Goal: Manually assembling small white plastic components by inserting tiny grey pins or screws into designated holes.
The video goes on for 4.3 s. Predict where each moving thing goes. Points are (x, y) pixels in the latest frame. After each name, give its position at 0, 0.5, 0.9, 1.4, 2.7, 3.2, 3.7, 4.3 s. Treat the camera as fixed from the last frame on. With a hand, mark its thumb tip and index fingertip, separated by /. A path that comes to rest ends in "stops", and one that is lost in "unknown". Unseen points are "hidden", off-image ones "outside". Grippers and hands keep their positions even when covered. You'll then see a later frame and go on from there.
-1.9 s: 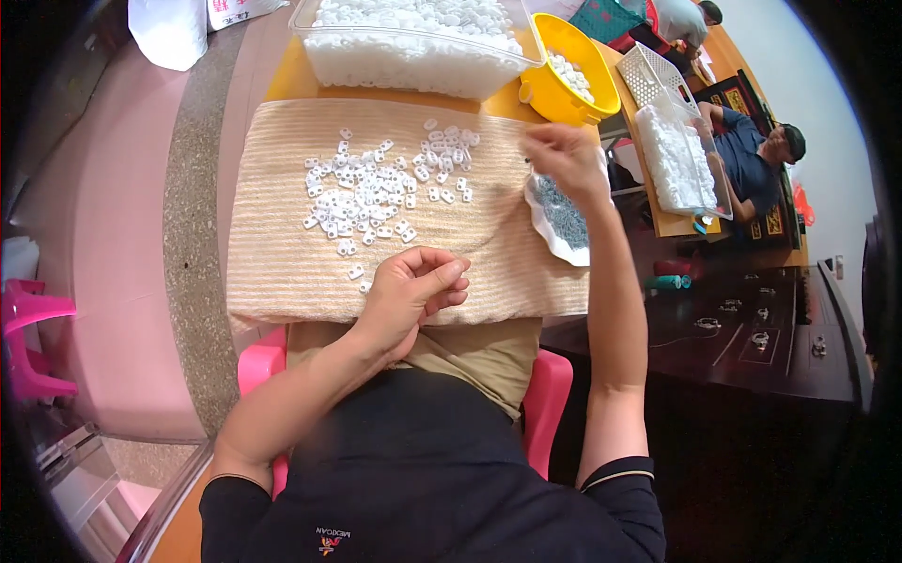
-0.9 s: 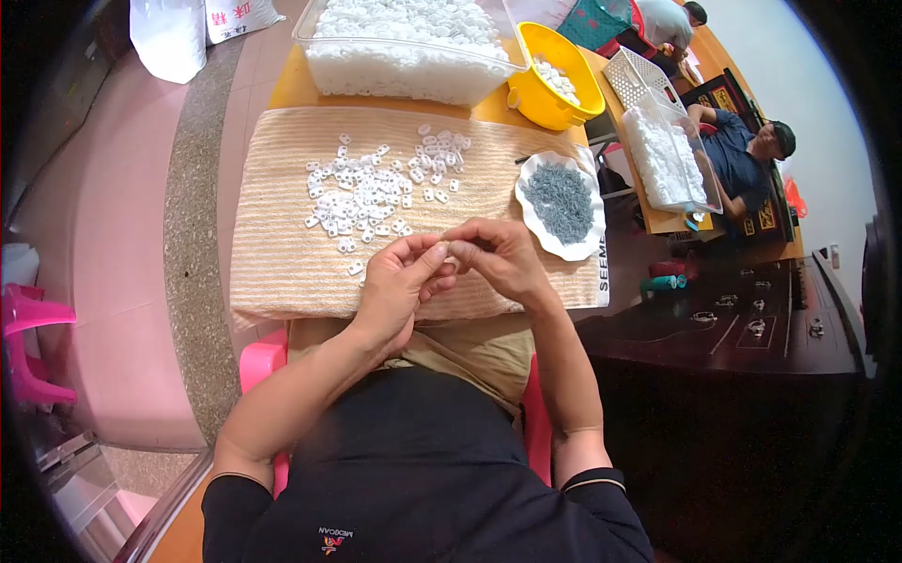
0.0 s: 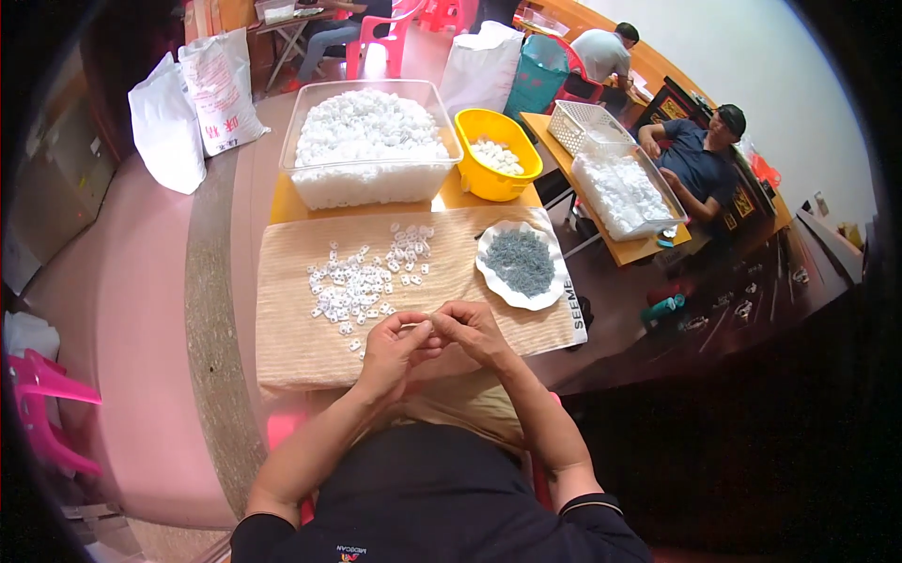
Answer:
right hand: (436, 318)/(432, 326) (432, 323)/(426, 319) (427, 327)/(423, 322) (430, 333)/(428, 321) (508, 275)/(510, 270) (508, 272)/(509, 271) (508, 273)/(509, 273) (516, 268)/(517, 268)

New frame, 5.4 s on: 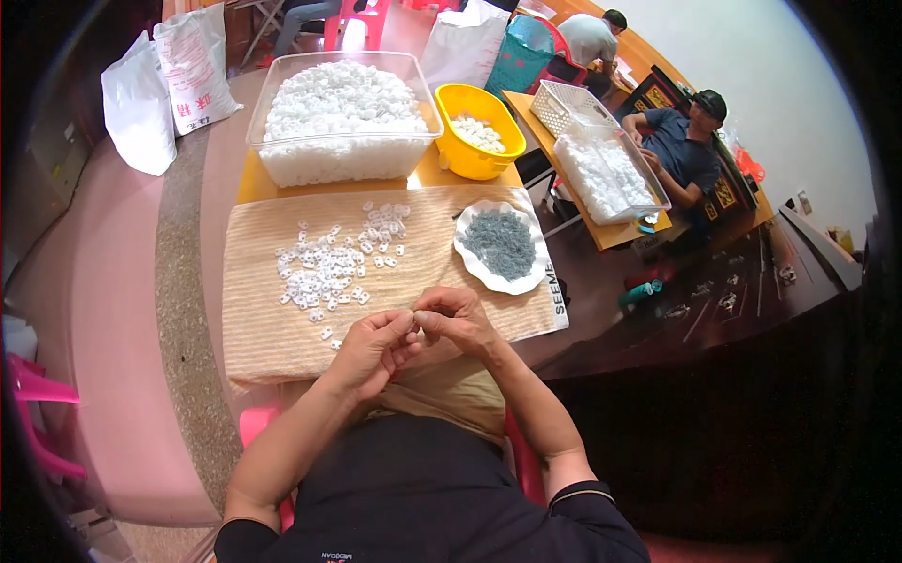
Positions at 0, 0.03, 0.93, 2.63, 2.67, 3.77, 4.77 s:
left hand: (406, 314)/(414, 321) (405, 314)/(413, 321) (402, 314)/(405, 315) (397, 314)/(399, 306) unknown

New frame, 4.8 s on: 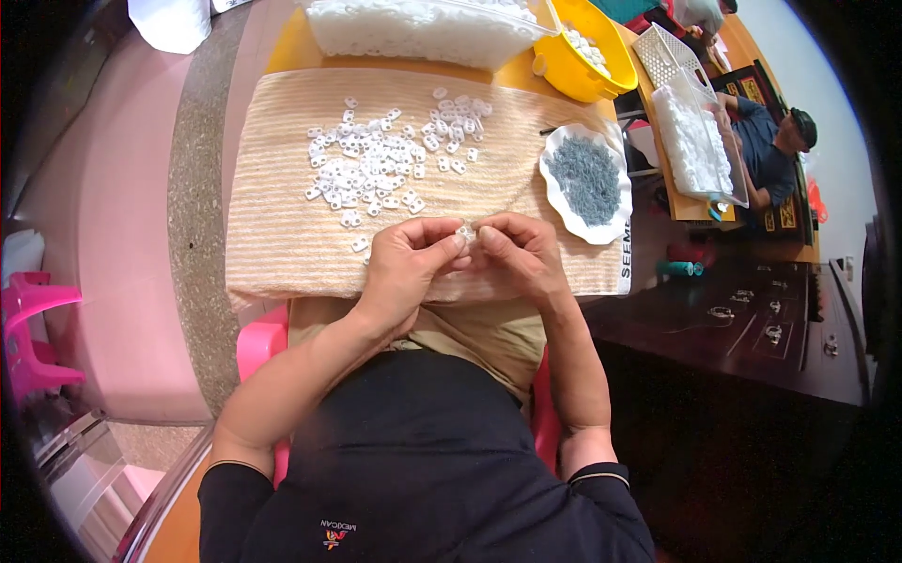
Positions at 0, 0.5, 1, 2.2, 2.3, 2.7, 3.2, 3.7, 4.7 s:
white oval plastic shell: hidden hidden hidden (481, 223) (480, 225) (480, 225) (481, 227) (477, 231) (474, 242)
right hand: (486, 229)/(474, 228) (478, 128)/(476, 113) (479, 143)/(483, 133) (483, 231)/(476, 208) (481, 233)/(475, 211) (483, 236)/(475, 212) (485, 238)/(475, 215) (483, 241)/(473, 218) (480, 250)/(469, 229)

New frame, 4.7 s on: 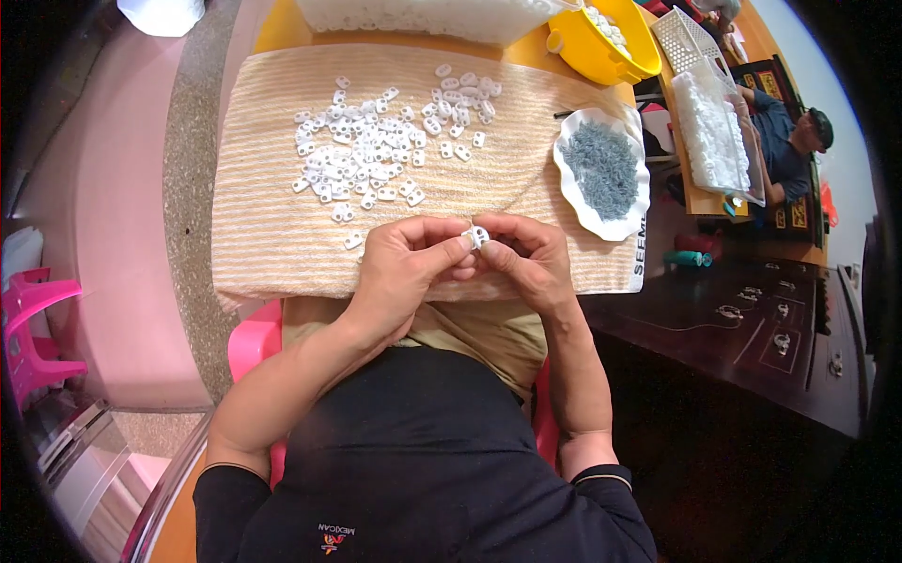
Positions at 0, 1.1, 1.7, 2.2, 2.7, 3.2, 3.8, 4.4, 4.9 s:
white oval plastic shell: (479, 236) (477, 242) (477, 246) (491, 245) (489, 255) (486, 248) hidden hidden hidden
left hand: (463, 240)/(469, 231) (462, 243)/(467, 236) (463, 245)/(467, 239) (471, 245)/(477, 239) (478, 254)/(473, 254) (478, 252)/(476, 253) stops
right hand: (486, 246)/(474, 222) (483, 252)/(472, 228) (480, 257)/(471, 233) (492, 254)/(482, 231) (495, 268)/(482, 242) (487, 265)/(481, 244) (621, 85)/(617, 80) (513, 121)/(514, 108) (495, 126)/(486, 114)

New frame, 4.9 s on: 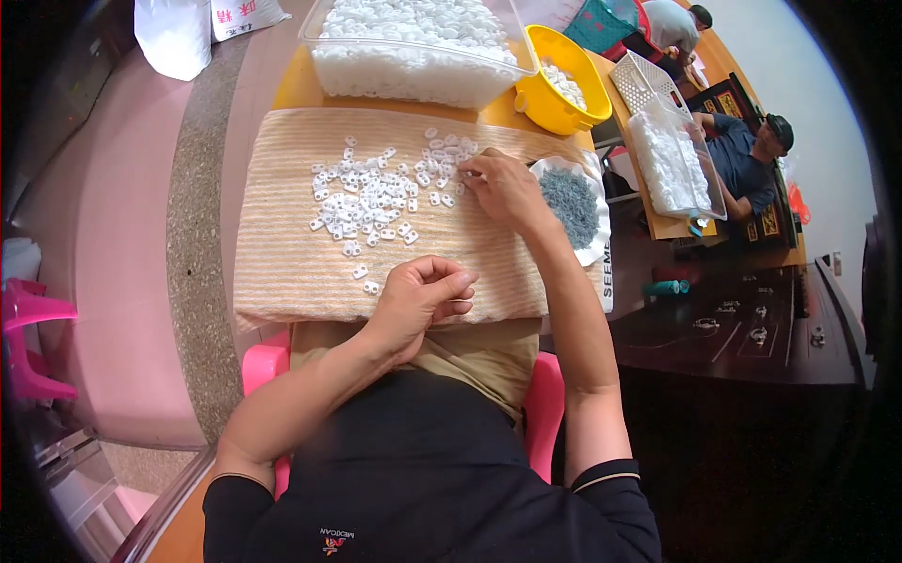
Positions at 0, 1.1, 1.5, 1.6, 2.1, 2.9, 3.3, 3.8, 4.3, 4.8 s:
small white plastic insert: hidden hidden hidden hidden (451, 242) (454, 268) (454, 267) (457, 270) (459, 273) (461, 276)
left hand: (464, 275)/(464, 277) (464, 276)/(465, 277) (461, 275)/(462, 276) (461, 274)/(461, 275) (444, 253)/(445, 250) (447, 256)/(454, 261) (444, 255)/(451, 263) unknown
right hand: (474, 179)/(467, 169) (473, 165)/(478, 159) (481, 172)/(480, 167) (478, 180)/(477, 176) (459, 234)/(457, 225) (458, 273)/(458, 260) (495, 237)/(499, 230) (539, 193)/(542, 190) (541, 197)/(542, 195) (541, 199)/(545, 199)

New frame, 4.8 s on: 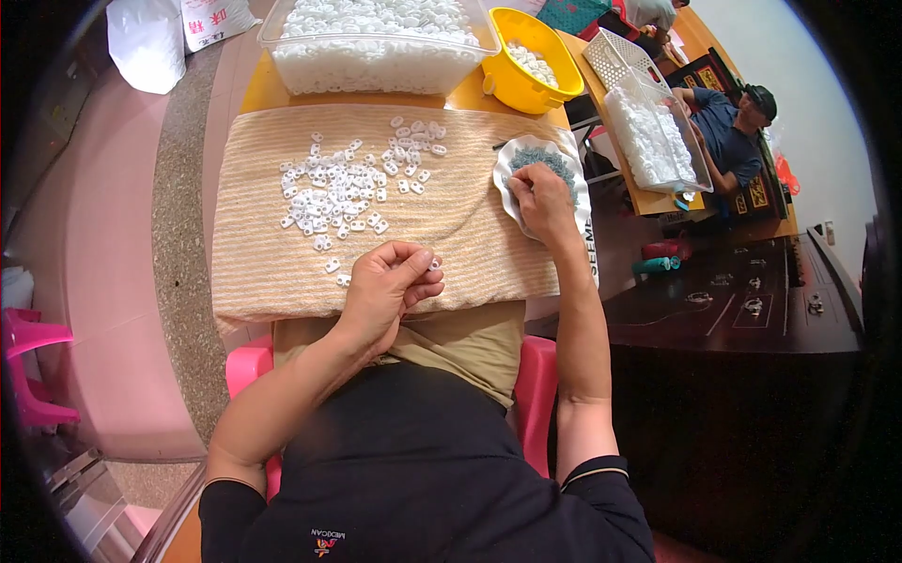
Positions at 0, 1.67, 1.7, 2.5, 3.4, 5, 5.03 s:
left hand: (423, 253)/(430, 258) (430, 256)/(431, 252) (430, 256)/(431, 252) (424, 252)/(429, 245) (426, 259)/(429, 251) (420, 252)/(421, 242) (420, 252)/(421, 242)
right hand: (516, 180)/(520, 179) (447, 255)/(443, 257) (447, 256)/(442, 257) (442, 252)/(439, 249) (438, 255)/(434, 258) (449, 149)/(450, 141) (448, 151)/(449, 143)

